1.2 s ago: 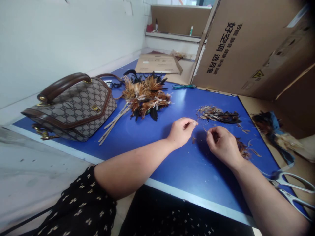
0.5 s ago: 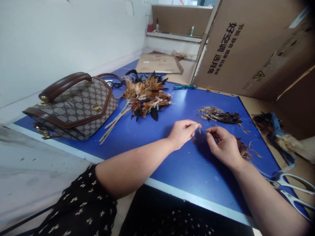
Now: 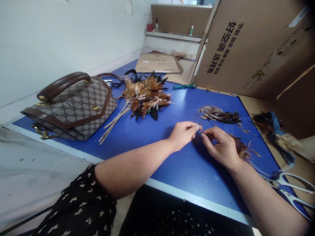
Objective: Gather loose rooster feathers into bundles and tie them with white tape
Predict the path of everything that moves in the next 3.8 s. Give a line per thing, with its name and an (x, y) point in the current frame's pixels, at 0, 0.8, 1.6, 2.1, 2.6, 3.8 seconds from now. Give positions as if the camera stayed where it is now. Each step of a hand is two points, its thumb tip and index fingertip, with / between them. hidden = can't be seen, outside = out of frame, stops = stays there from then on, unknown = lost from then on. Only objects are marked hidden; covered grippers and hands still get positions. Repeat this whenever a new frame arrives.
small gathered feather bundle: (199, 128) (197, 121) (201, 132) (202, 134) (194, 124) (202, 130)
left hand: (201, 126)/(202, 129) (197, 122)/(199, 125) (202, 130)/(203, 135) (203, 133)/(202, 137) (195, 122)/(196, 126) (204, 129)/(203, 134)
right hand: (204, 136)/(204, 135) (208, 135)/(206, 136) (207, 134)/(206, 136) (208, 134)/(207, 134) (197, 142)/(194, 144) (202, 131)/(205, 134)

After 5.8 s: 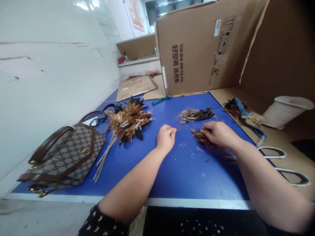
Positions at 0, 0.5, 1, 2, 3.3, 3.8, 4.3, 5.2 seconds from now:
small gathered feather bundle: (176, 130) (174, 129) (181, 127) (185, 133) (185, 134) (183, 133) (182, 134) (185, 133)
bunch of loose brown feathers: (204, 138) (200, 138) (204, 140) (211, 135) stops
left hand: (174, 131)/(177, 132) (173, 131)/(174, 125) (180, 126)/(181, 128) (187, 132)/(183, 133) (188, 132)/(185, 135) (185, 131)/(182, 132) (186, 134)/(185, 127) (187, 133)/(185, 132)
right hand: (202, 130)/(203, 134) (198, 137)/(199, 140) (197, 128)/(196, 131) (190, 136)/(187, 129) (186, 138)/(182, 131) (188, 137)/(187, 137) (192, 129)/(193, 134) (188, 134)/(190, 138)

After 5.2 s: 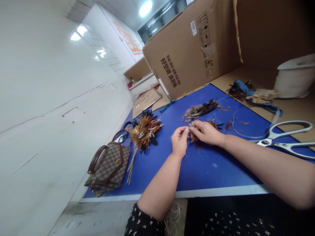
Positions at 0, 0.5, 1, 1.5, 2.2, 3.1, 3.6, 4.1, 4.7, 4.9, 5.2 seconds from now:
small gathered feather bundle: (188, 130) (186, 131) (189, 129) (190, 129) (189, 129) (177, 130) (188, 133) (189, 134) (190, 133) (187, 132) (176, 130)
left hand: (188, 129)/(188, 129) (187, 130)/(186, 132) (190, 129)/(190, 126) (193, 131)/(188, 124) (188, 127)/(190, 127) (171, 124)/(172, 125) (188, 129)/(188, 128) (189, 129)/(189, 128) (191, 131)/(191, 129) (186, 128)/(186, 128) (169, 123)/(169, 124)
right hand: (190, 130)/(193, 133) (190, 129)/(194, 132) (189, 127)/(193, 130) (191, 121)/(195, 126) (189, 125)/(194, 129) (191, 123)/(195, 130) (188, 128)/(192, 135) (187, 131)/(191, 139) (186, 134)/(191, 141) (187, 134)/(192, 139) (192, 128)/(196, 134)

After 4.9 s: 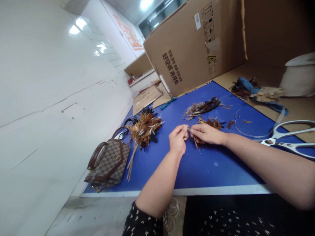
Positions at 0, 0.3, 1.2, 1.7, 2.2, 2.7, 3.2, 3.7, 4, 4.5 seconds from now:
small gathered feather bundle: (188, 130) (177, 127) (189, 132) (183, 129) (184, 129) (185, 133) (181, 129) (184, 131) (186, 135) (188, 136)
bunch of loose brown feathers: (211, 123) (211, 123) (211, 123) (211, 123) (211, 123) (211, 123) (202, 123) (198, 114) (197, 116) (196, 118)
left hand: (187, 126)/(187, 126) (170, 120)/(169, 121) (190, 128)/(190, 131) (181, 124)/(182, 125) (182, 124)/(183, 126) (184, 125)/(185, 126) (179, 124)/(180, 125) (182, 124)/(183, 127) (185, 124)/(186, 127) (188, 125)/(187, 126)
right hand: (188, 132)/(193, 137) (193, 126)/(197, 132) (192, 130)/(184, 126) (195, 135)/(200, 134) (198, 128)/(198, 130) (195, 125)/(199, 130) (204, 124)/(208, 125) (204, 117)/(202, 115) (201, 116)/(200, 119) (194, 121)/(199, 123)

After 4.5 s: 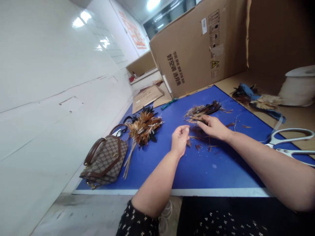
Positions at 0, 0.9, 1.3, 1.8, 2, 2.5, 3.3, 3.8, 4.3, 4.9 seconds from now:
small gathered feather bundle: (188, 137) (183, 136) (186, 138) (188, 138) (188, 137) (188, 136) (186, 135) (191, 139) (188, 135) (185, 130)
bunch of loose brown feathers: (200, 119) (198, 121) (199, 121) (198, 123) (199, 122) (198, 125) (200, 121) (201, 120) (199, 137) (199, 137)
left hand: (190, 127)/(188, 128) (180, 123)/(181, 126) (185, 126)/(186, 128) (183, 124)/(186, 125) (182, 124)/(185, 125) (187, 126)/(189, 125) (182, 125)/(185, 128) (189, 126)/(191, 130) unknown
right hand: (195, 123)/(200, 126) (196, 123)/(198, 127) (193, 123)/(195, 125) (191, 127)/(194, 129) (192, 125)/(194, 127) (190, 129)/(191, 131) (193, 125)/(197, 128) (194, 122)/(197, 125) (195, 130)/(192, 123) (192, 132)/(195, 133)

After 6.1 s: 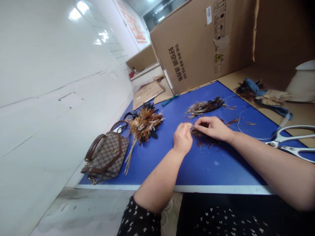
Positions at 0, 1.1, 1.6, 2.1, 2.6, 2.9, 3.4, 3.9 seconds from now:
small gathered feather bundle: (191, 128) (192, 128) (191, 129) (193, 138) (182, 131) (183, 127) (184, 125) (184, 124)
left hand: (190, 127)/(193, 127) (194, 126)/(194, 132) (193, 125)/(192, 131) (198, 130)/(199, 133) (180, 120)/(182, 122) (181, 121)/(182, 121) (185, 122)/(183, 121) (184, 122)/(183, 120)
right hand: (195, 128)/(196, 129) (195, 127)/(194, 128) (194, 127)/(187, 124) (195, 127)/(196, 130) (199, 134)/(201, 137) (198, 129)/(199, 131) (195, 126)/(199, 130) (201, 127)/(202, 129)

